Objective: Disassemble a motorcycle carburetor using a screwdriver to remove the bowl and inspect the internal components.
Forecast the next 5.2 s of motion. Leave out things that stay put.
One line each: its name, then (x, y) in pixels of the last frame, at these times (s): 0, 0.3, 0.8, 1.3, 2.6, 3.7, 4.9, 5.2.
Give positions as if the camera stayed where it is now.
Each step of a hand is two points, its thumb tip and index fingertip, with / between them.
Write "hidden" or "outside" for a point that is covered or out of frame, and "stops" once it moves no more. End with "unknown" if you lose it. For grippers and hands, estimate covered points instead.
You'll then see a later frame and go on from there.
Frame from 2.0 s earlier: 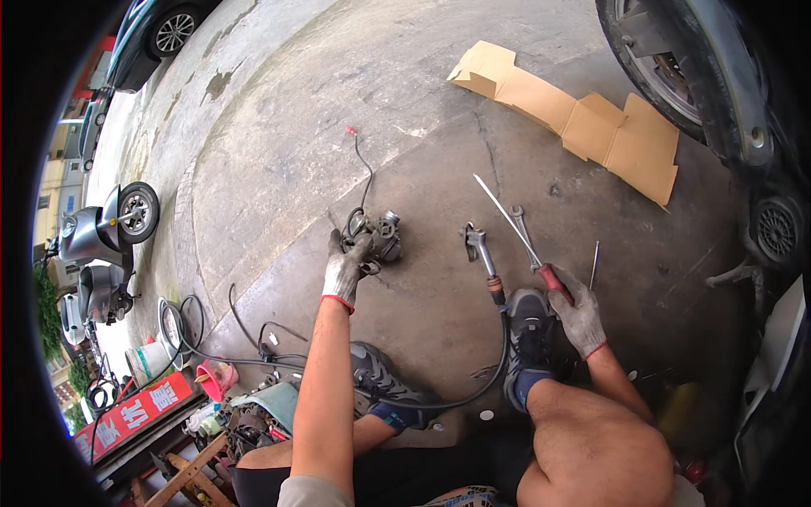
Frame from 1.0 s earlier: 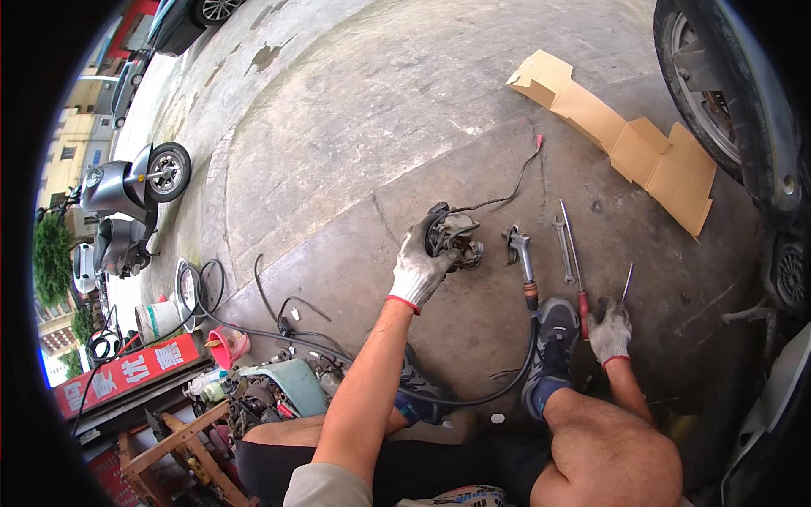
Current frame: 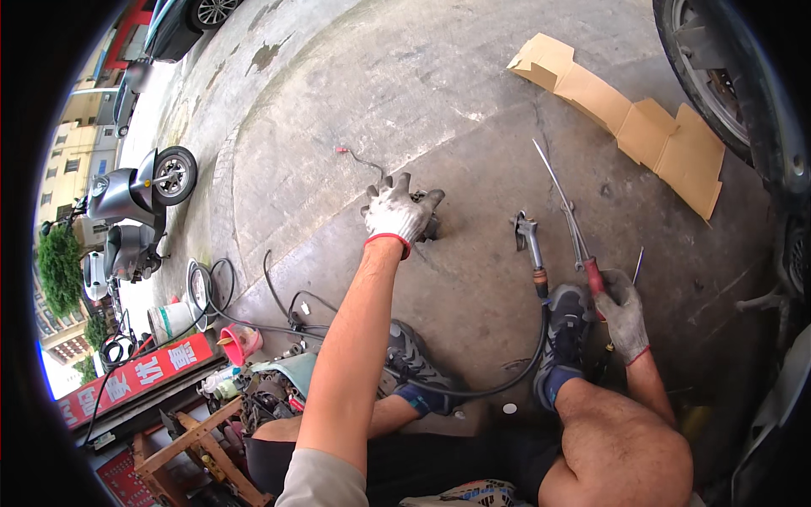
metal carburetor with wire lead: (413, 215) (405, 222) (404, 229) (404, 228) (409, 223) (410, 219) stops
long red-handled screwdriver: (573, 223) (506, 266) (501, 272) (499, 273) (485, 273) (492, 260) (494, 261) (488, 272)
left hand: (433, 200)/(402, 183) (421, 216)/(400, 201) (408, 207)/(399, 205) (406, 205)/(399, 205) (419, 201)/(402, 201) (418, 195)/(403, 202) (426, 185)/(402, 199) (425, 184)/(402, 198)
right hand: (596, 295)/(596, 280) (560, 305)/(559, 287) (551, 310)/(551, 291) (546, 309)/(548, 290) (523, 315)/(511, 304) (530, 304)/(527, 276) (555, 293)/(551, 283) (548, 297)/(543, 288)

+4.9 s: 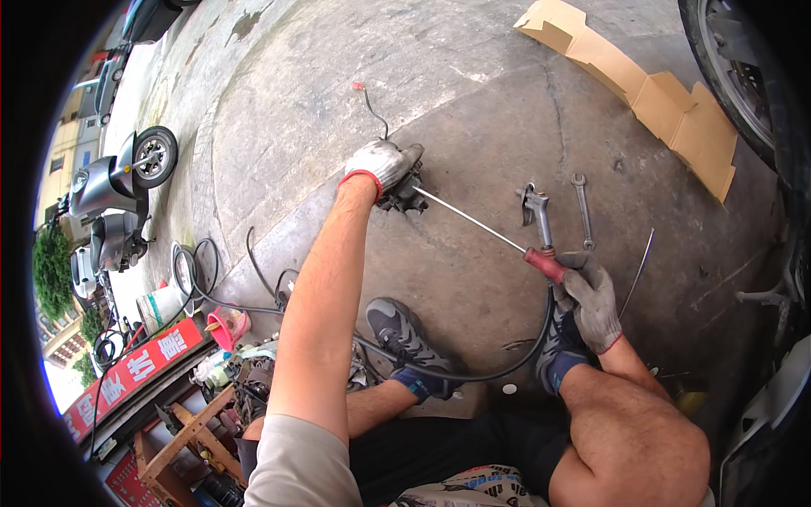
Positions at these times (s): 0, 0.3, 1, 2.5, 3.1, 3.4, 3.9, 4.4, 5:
long red-handled screwdriver: (497, 234) (489, 246) (488, 246) (475, 257) (488, 249) (497, 245) (494, 247) stops
left hand: (420, 150)/(393, 165) (420, 149)/(393, 165) (419, 149)/(392, 165) (412, 155)/(395, 168) (412, 157)/(392, 180) stops
right hand: (565, 274)/(560, 262) (557, 278)/(552, 267) (553, 278)/(548, 268) (520, 304)/(512, 289) (557, 273)/(548, 263) stops

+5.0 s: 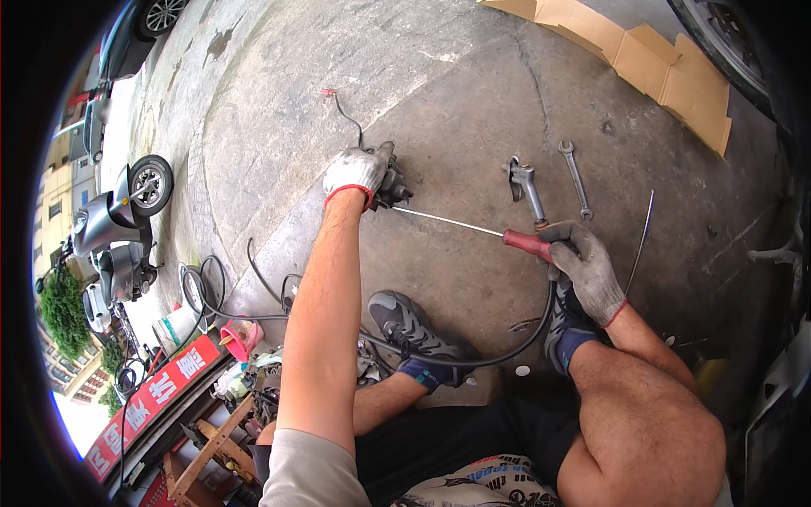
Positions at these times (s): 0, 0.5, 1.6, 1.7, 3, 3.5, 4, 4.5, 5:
long red-handled screwdriver: (487, 232) (486, 233) (488, 228) (484, 228) (492, 227) (494, 208) stops
right hand: (552, 250)/(544, 238) (550, 242)/(540, 235) (554, 235)/(542, 233) (548, 239)/(538, 235) (559, 251)/(552, 227) (553, 233)/(551, 217) (553, 233)/(551, 217) (557, 233)/(551, 216) (554, 237)/(549, 208)

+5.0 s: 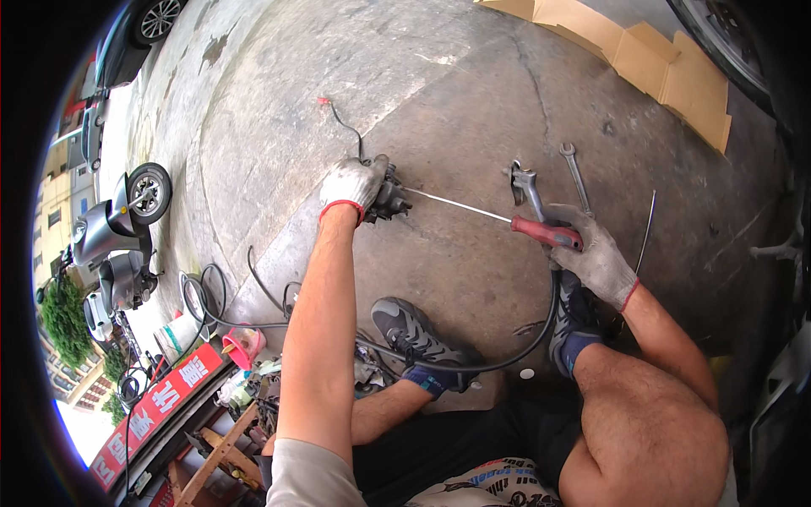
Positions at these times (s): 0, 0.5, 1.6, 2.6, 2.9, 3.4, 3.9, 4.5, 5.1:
right hand: (557, 242)/(551, 212) (541, 257)/(532, 241) (553, 241)/(551, 226) (559, 237)/(545, 227) (570, 230)/(552, 215) (576, 220)/(551, 214) (566, 229)/(553, 214) (577, 227)/(556, 215) (566, 235)/(555, 226)

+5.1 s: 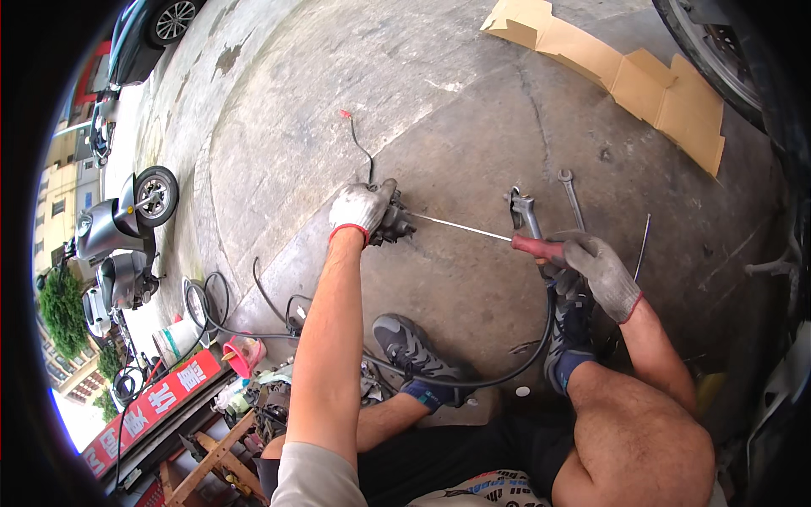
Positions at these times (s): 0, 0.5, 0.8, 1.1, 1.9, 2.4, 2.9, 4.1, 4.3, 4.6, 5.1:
long red-handled screwdriver: (495, 236) (495, 234) (493, 237) (494, 236) (492, 227) (489, 228) (490, 218) (500, 223) (499, 217) (491, 219) (500, 217)
right hand: (562, 258)/(552, 250) (563, 255)/(553, 241) (560, 253)/(548, 245) (560, 251)/(549, 242) (560, 250)/(552, 236) (553, 254)/(546, 240) (560, 238)/(550, 218) (569, 233)/(556, 227) (563, 241)/(543, 225) (550, 242)/(539, 223) (555, 228)/(538, 215)

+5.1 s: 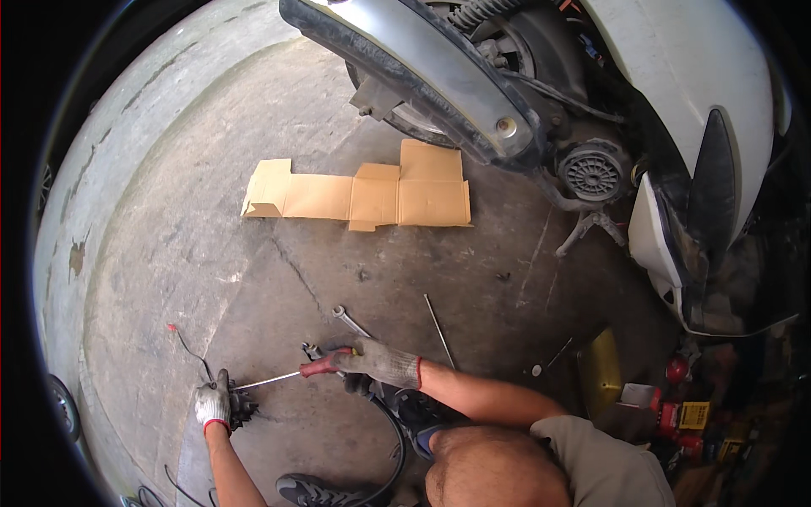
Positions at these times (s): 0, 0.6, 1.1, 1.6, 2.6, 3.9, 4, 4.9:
long red-handled screwdriver: (294, 374) (295, 379) (296, 376) (296, 374) (298, 377) (307, 385) (307, 391) (305, 395)
right hand: (334, 362)/(322, 357) (334, 368)/(325, 358) (338, 357)/(328, 358) (338, 360)/(328, 355) (337, 364)/(328, 364) (364, 370)/(354, 362) (365, 374)/(354, 366) (358, 383)/(348, 374)

